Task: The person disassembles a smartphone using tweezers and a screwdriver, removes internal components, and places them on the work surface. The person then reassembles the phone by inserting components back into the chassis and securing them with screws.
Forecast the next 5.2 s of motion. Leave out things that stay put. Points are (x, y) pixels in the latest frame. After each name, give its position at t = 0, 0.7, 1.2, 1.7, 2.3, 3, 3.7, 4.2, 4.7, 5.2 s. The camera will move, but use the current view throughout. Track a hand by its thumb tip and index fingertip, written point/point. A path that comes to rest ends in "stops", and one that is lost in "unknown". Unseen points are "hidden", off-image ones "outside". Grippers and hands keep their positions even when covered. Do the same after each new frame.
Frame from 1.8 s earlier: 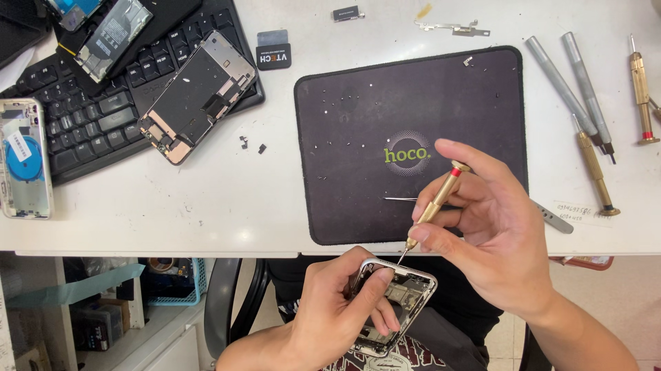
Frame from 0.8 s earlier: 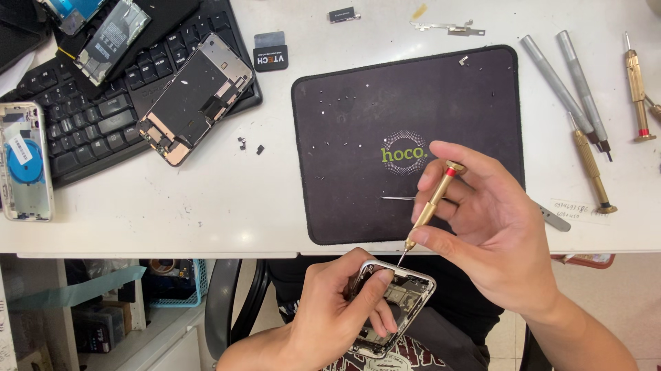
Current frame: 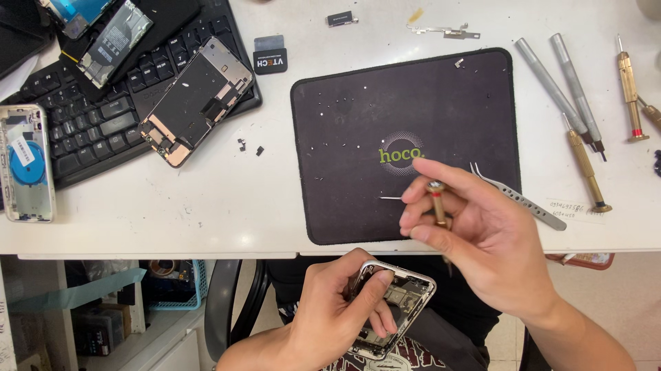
open phone chassis: (390, 309) (391, 316) (393, 324) (411, 344) (399, 327) (396, 307) (393, 311) stops
gold screwdriver with red band: (440, 214) (446, 263) (445, 278) (490, 281) (579, 199) outside (451, 214) (447, 214) (446, 213) (442, 218)
left hand: (386, 276)/(389, 286) (391, 283)/(392, 292) (394, 290)/(394, 305) (407, 321)/(400, 335) (397, 299)/(399, 312) (389, 279)/(396, 276) (389, 276)/(400, 268) stops
right hand: (421, 231)/(422, 161) (404, 276)/(402, 273) (412, 285)/(412, 279) (452, 288)/(451, 275) (554, 180)/(550, 164) outside/(647, 240) (444, 236)/(469, 147) (436, 232)/(460, 152) (433, 234)/(456, 153) (433, 239)/(447, 158)

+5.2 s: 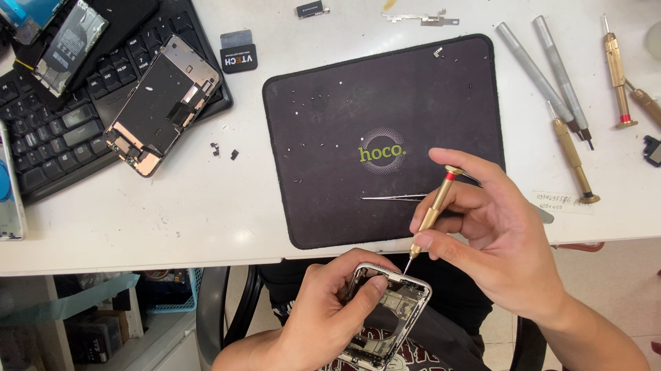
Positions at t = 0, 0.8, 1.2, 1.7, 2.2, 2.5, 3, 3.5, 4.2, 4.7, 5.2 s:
open phone chassis: (384, 316) (384, 318) (384, 319) (386, 320) (389, 322) (387, 322) (387, 321) (381, 314) (385, 317) (413, 335) (423, 333)
gold screwdriver with red band: (432, 216) (429, 216) (427, 217) (430, 218) (433, 219) (435, 220) (434, 220) (479, 213) (424, 263) (460, 313) (478, 297)
left hand: (382, 281)/(393, 272) (382, 282)/(393, 273) (382, 284)/(393, 275) (385, 284)/(396, 277) (387, 288)/(398, 280) (386, 286)/(397, 278) (386, 286)/(397, 278) (380, 278)/(392, 270) (382, 285)/(391, 277) (411, 317)/(423, 321) (413, 305)/(425, 311)
right hand: (423, 238)/(434, 153) (429, 237)/(431, 150) (429, 236)/(429, 152) (425, 239)/(429, 154) (427, 236)/(430, 156) (429, 240)/(435, 158) (429, 235)/(435, 153) (448, 250)/(434, 195) (408, 278)/(412, 274) (431, 322)/(432, 315) (445, 302)/(432, 284)

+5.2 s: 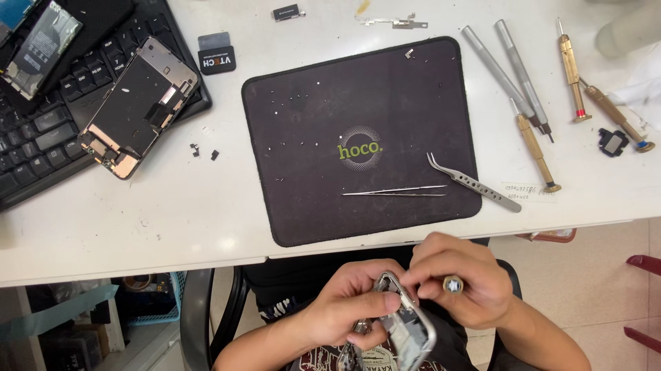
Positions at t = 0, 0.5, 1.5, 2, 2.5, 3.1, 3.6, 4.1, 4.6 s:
open phone chassis: (403, 324) (384, 315) (388, 343) (383, 326) (376, 320) (372, 311) stops
gold screwdriver with red band: (452, 285) (446, 263) (445, 324) (461, 255) (479, 233) (420, 221) stops
left hand: (392, 297)/(404, 302) (381, 283)/(389, 272) (382, 323)/(407, 324) (373, 300)/(385, 297) (382, 293)/(395, 277) (381, 287)/(387, 285) (381, 288)/(386, 289) stops
right hand: (422, 292)/(410, 276) (412, 282)/(405, 270) (400, 333)/(405, 316) (432, 259)/(421, 247) (545, 183)/(456, 224) (410, 248)/(441, 148) (408, 244)/(428, 152) stops

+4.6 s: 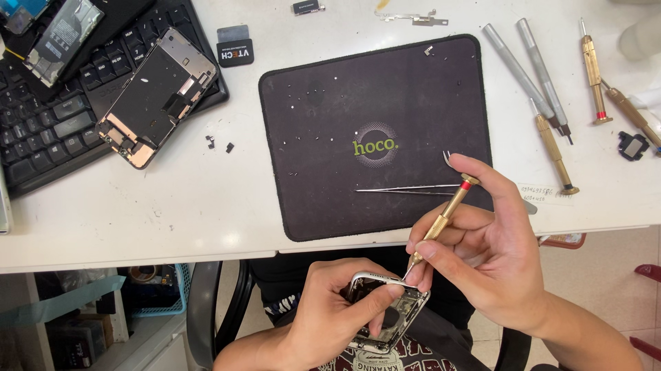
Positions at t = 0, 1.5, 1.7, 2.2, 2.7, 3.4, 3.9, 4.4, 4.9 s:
open phone chassis: (385, 312) (387, 314) (387, 314) (388, 315) (388, 315) (387, 314) (389, 319) (396, 332) (383, 321)
gold screwdriver with red band: (440, 223) (437, 229) (437, 230) (435, 230) (445, 230) (510, 222) (450, 285) (545, 223) (569, 165)
left hand: (395, 289)/(399, 293) (398, 291)/(402, 295) (397, 290)/(403, 292) (399, 291)/(403, 290) (401, 292)/(404, 295) (397, 290)/(402, 290) (403, 296)/(402, 303) (407, 313)/(408, 316) (395, 300)/(401, 300)
right hand: (428, 244)/(453, 156) (429, 256)/(447, 164) (434, 255)/(447, 163) (435, 255)/(442, 167) (441, 246)/(450, 161) (488, 239)/(481, 174) (413, 292)/(409, 284) (515, 199)/(516, 191) (548, 133)/(557, 121)

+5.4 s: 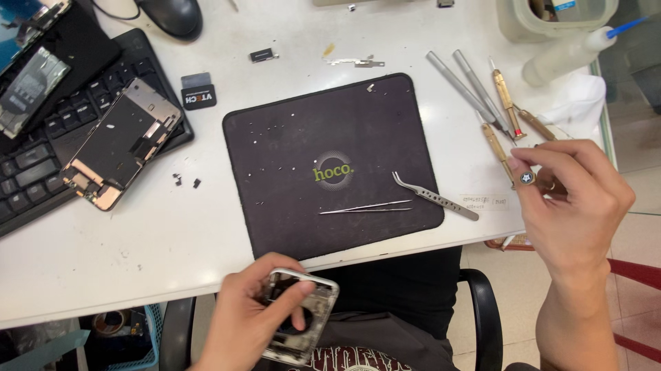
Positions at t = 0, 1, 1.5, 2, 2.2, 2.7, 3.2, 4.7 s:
open phone chassis: (297, 317) (297, 232) (291, 236) (304, 236) (319, 236) (326, 233) (335, 242) (334, 237)
gold screwdriver with red band: (539, 180) (387, 225) (463, 210) (493, 186) (503, 179) (463, 164) (459, 171) (459, 171)
curved tweezers with perforated handle: (434, 198) (404, 185) (430, 184) (456, 151) (467, 140) stops
plain silver tweezers: (367, 207) (373, 206) (432, 190) (452, 190) (452, 190) (452, 190) (445, 180) (347, 209)
left hand: (308, 283)/(309, 279) (332, 225)/(324, 192) (344, 258)/(352, 195) (315, 275)/(296, 210) (344, 266)/(299, 212) (344, 286)/(334, 233) (371, 274)/(339, 224) (332, 264)/(325, 227)
right hand: (515, 162)/(520, 149) (378, 218)/(373, 194) (453, 192)/(453, 183) (481, 177)/(489, 160) (502, 183)/(504, 160) (476, 185)/(466, 168) (440, 190)/(451, 168) (354, 221)/(344, 195)

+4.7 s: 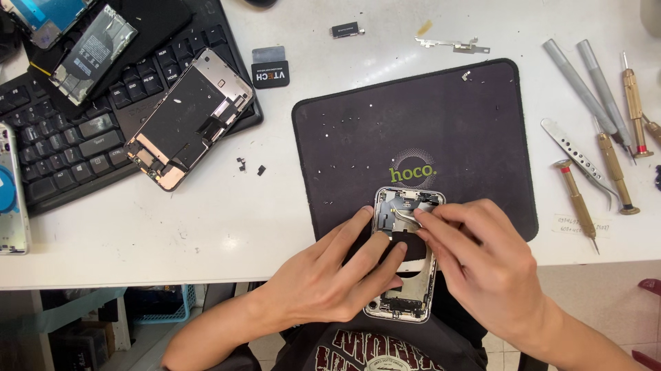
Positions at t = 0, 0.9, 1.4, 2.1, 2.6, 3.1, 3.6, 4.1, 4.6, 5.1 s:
left hand: (399, 283)/(396, 244) (397, 286)/(382, 246) (387, 276)/(369, 224) (382, 278)/(369, 226) stops
right hand: (425, 237)/(420, 210) (416, 235)/(415, 212) (414, 234)/(413, 213) (412, 233)/(414, 212) (414, 230)/(415, 206) (412, 232)/(411, 209) (406, 229)/(411, 212) (410, 228)/(416, 208) (422, 238)/(427, 219) (419, 231)/(424, 213)

